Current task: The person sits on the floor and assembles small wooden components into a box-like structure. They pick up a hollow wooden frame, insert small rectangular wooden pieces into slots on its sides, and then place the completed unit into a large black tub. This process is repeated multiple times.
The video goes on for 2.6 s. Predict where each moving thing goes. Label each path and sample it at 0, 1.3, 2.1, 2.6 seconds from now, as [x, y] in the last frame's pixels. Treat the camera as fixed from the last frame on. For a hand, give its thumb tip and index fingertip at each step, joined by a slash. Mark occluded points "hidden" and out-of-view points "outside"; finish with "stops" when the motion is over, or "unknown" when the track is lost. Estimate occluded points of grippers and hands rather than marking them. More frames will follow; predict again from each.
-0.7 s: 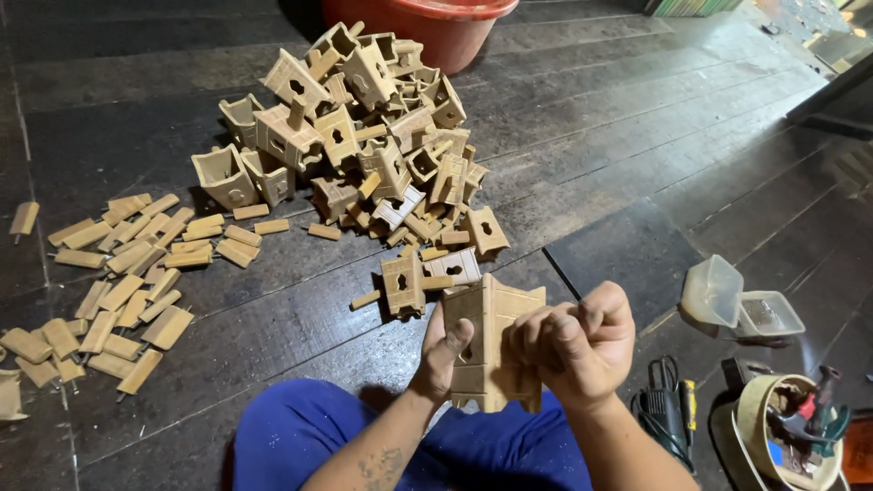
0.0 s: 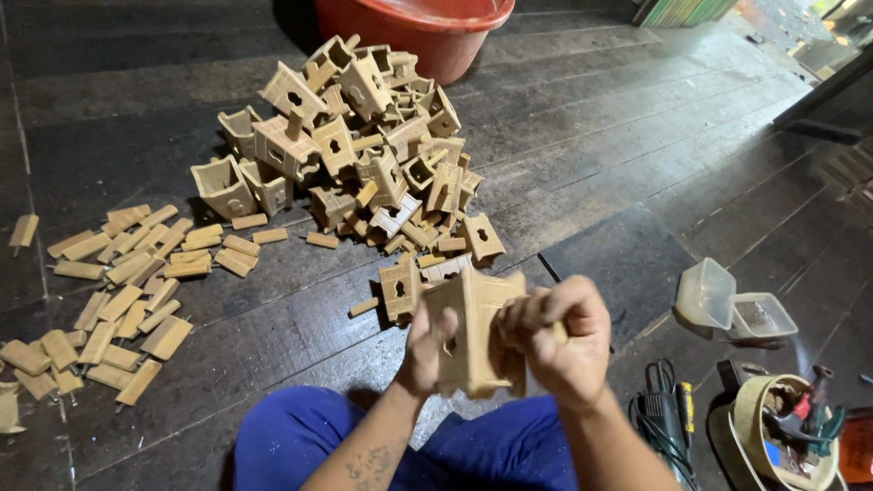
hollow wooden box frame: [475, 331] [485, 359] [484, 353] [476, 337]
left hand: [459, 323]/[462, 299] [469, 337]/[490, 300] [468, 349]/[459, 305] [466, 376]/[446, 314]
right hand: [544, 335]/[553, 330] [524, 412]/[573, 419] [589, 345]/[615, 369] [612, 305]/[604, 330]

